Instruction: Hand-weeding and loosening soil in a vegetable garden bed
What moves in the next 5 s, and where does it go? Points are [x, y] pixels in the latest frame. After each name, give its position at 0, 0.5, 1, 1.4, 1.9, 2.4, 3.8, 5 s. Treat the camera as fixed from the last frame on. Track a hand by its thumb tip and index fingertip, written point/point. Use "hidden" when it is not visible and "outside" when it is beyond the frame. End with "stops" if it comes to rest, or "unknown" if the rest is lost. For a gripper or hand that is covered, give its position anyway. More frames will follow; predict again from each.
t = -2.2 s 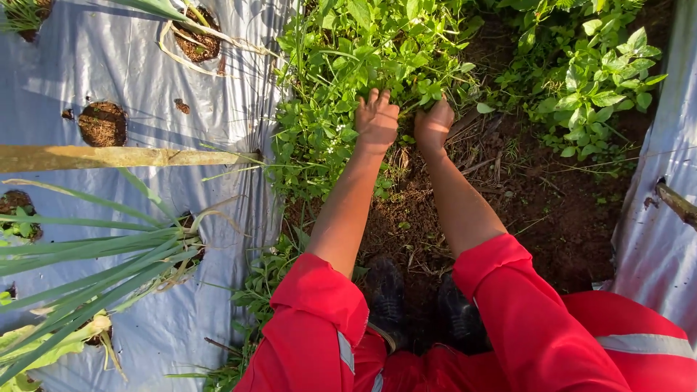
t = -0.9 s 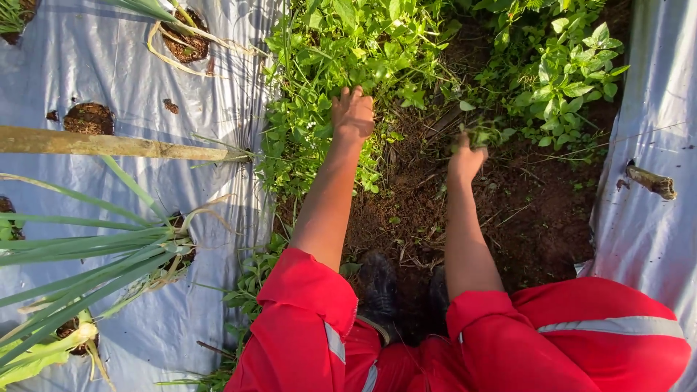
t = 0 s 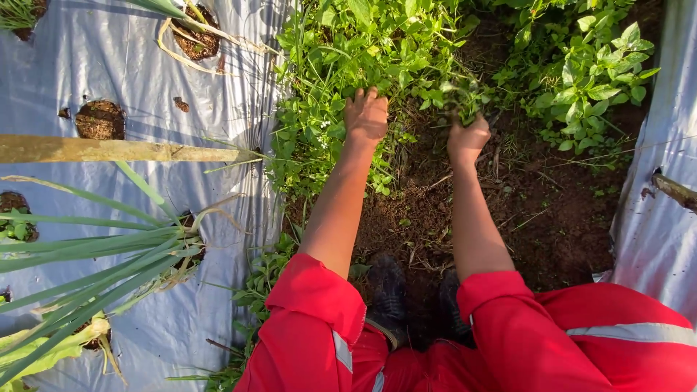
bunch of small leafy weeds: [466, 100] [447, 105] [432, 101] [469, 95] [451, 104] [422, 115] [435, 111] [403, 113]
left hand: [376, 90]/[386, 91] [388, 111]/[393, 106] [371, 117]/[379, 108] [377, 120]/[384, 114] [374, 118]/[380, 110] [374, 107]/[376, 101] [368, 118]/[374, 105] [364, 118]/[371, 107]
right hand: [446, 112]/[461, 114] [438, 122]/[448, 112] [433, 115]/[438, 110] [452, 104]/[462, 106] [442, 112]/[451, 116] [409, 120]/[419, 128] [418, 132]/[426, 124] [403, 139]/[398, 132]

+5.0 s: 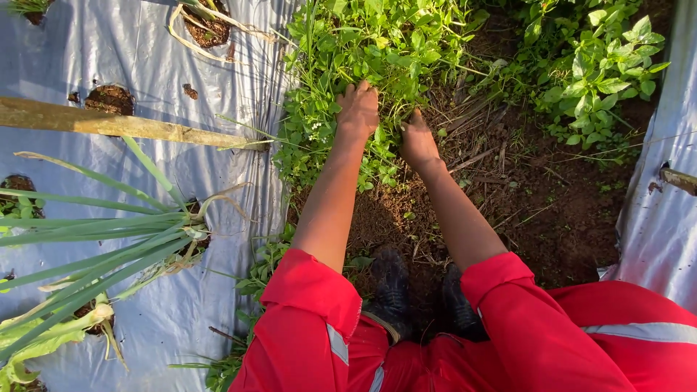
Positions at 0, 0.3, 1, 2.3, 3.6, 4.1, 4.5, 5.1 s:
bunch of small leafy weeds: [405, 111] [413, 118] [397, 124] [428, 99] [381, 217] [409, 199] [385, 197] hidden
right hand: [404, 137]/[399, 130] [420, 129]/[416, 123] [395, 135]/[399, 125] [426, 115]/[433, 108] [420, 174]/[427, 176] [427, 156]/[434, 155] [385, 206]/[388, 196] [357, 220]/[358, 209]

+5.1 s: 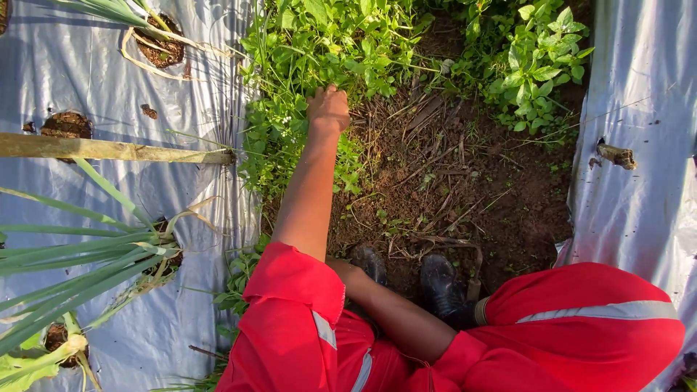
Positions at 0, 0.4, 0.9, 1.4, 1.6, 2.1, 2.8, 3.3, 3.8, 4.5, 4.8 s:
broad-leaved weed sprig: hidden hidden hidden hidden hidden hidden hidden [346, 152] [343, 141] [374, 129] [342, 147]
left hand: [338, 113]/[341, 108] [346, 115]/[342, 107] [351, 116]/[342, 108] [354, 115]/[347, 109] [354, 114]/[348, 109] [357, 116]/[353, 108] [407, 152]/[409, 144] [331, 165]/[337, 145] [321, 157]/[323, 150] stops
right hand: [337, 225]/[337, 214] [354, 211]/[354, 195] [323, 232]/[322, 220] [332, 241]/[339, 229] [339, 241]/[348, 229] [363, 223]/[360, 220] [362, 197]/[364, 197] [360, 181]/[364, 166] [348, 167]/[353, 150] [372, 147]/[375, 150] [336, 159]/[345, 157]

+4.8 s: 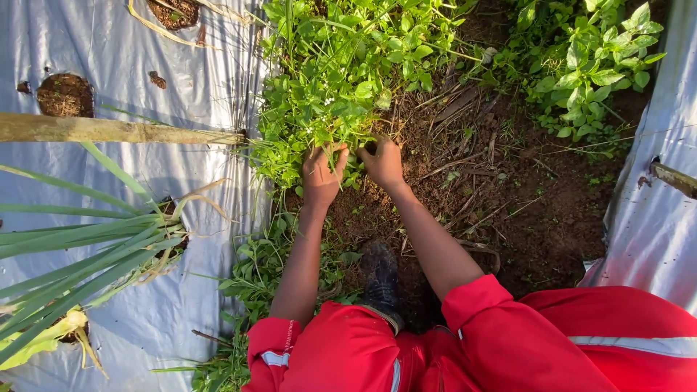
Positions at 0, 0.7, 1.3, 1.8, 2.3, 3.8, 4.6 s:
broad-leaved weed sprig: [365, 139] [443, 162] hidden hidden hidden hidden hidden
handful of thin green weeds: hidden hidden hidden hidden [406, 150] [420, 136] [432, 141]
left hand: [345, 152]/[343, 146] [334, 149]/[326, 131] [344, 164]/[335, 156] [329, 165]/[319, 147] [330, 169]/[324, 151] [322, 168]/[320, 168] [323, 174]/[322, 173]
right hand: [356, 151]/[365, 149] [442, 166]/[440, 161] [335, 243]/[333, 232] [381, 172]/[396, 155] [399, 157]/[396, 162] [412, 145]/[407, 143] [397, 151]/[393, 156]

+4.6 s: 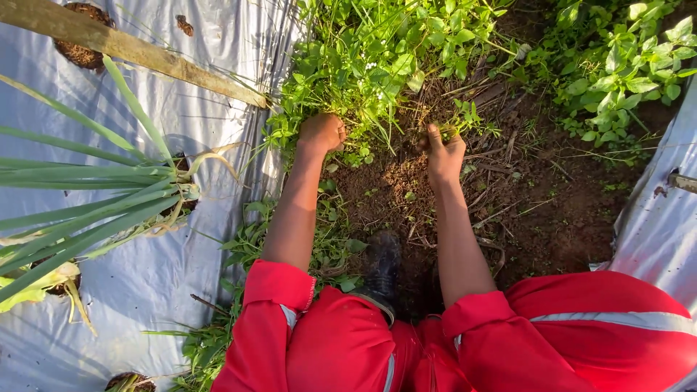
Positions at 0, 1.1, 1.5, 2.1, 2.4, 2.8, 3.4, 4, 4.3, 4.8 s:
handful of thin green weeds: [466, 120] [467, 159] [402, 128] [400, 139] [384, 120] [426, 120] [375, 129] [401, 119] [376, 111] [413, 109]
right hand: [429, 127]/[423, 132] [449, 144]/[445, 146] [390, 135]/[395, 137] [390, 154]/[389, 148] [368, 141]/[374, 118] [407, 122]/[410, 117] [373, 144]/[378, 133] [385, 125]/[393, 117] [368, 121]/[380, 113] [394, 116]/[403, 111]

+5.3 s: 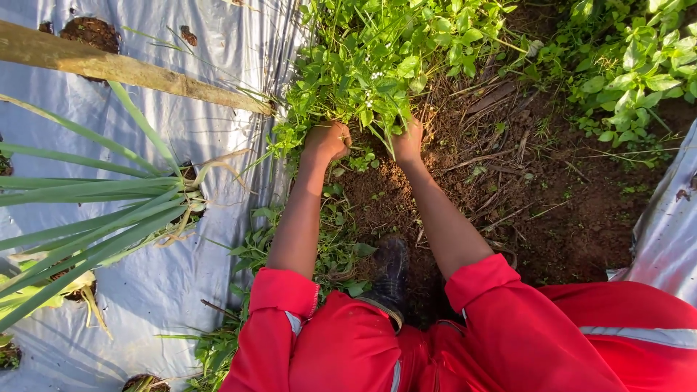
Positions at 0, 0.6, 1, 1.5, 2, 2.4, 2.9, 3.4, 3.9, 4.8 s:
handful of thin green weeds: [400, 118] [404, 109] [408, 113] [385, 110] [394, 104] [427, 98] [410, 102] [421, 113] [401, 110] [401, 100]
right hand: [392, 130]/[395, 119] [400, 114]/[393, 116] [400, 126]/[402, 126] [379, 125]/[384, 129] [396, 123]/[399, 124] [415, 106]/[417, 107] [412, 120]/[405, 99] [417, 136]/[425, 113] [402, 116]/[408, 110] [393, 117]/[398, 118]

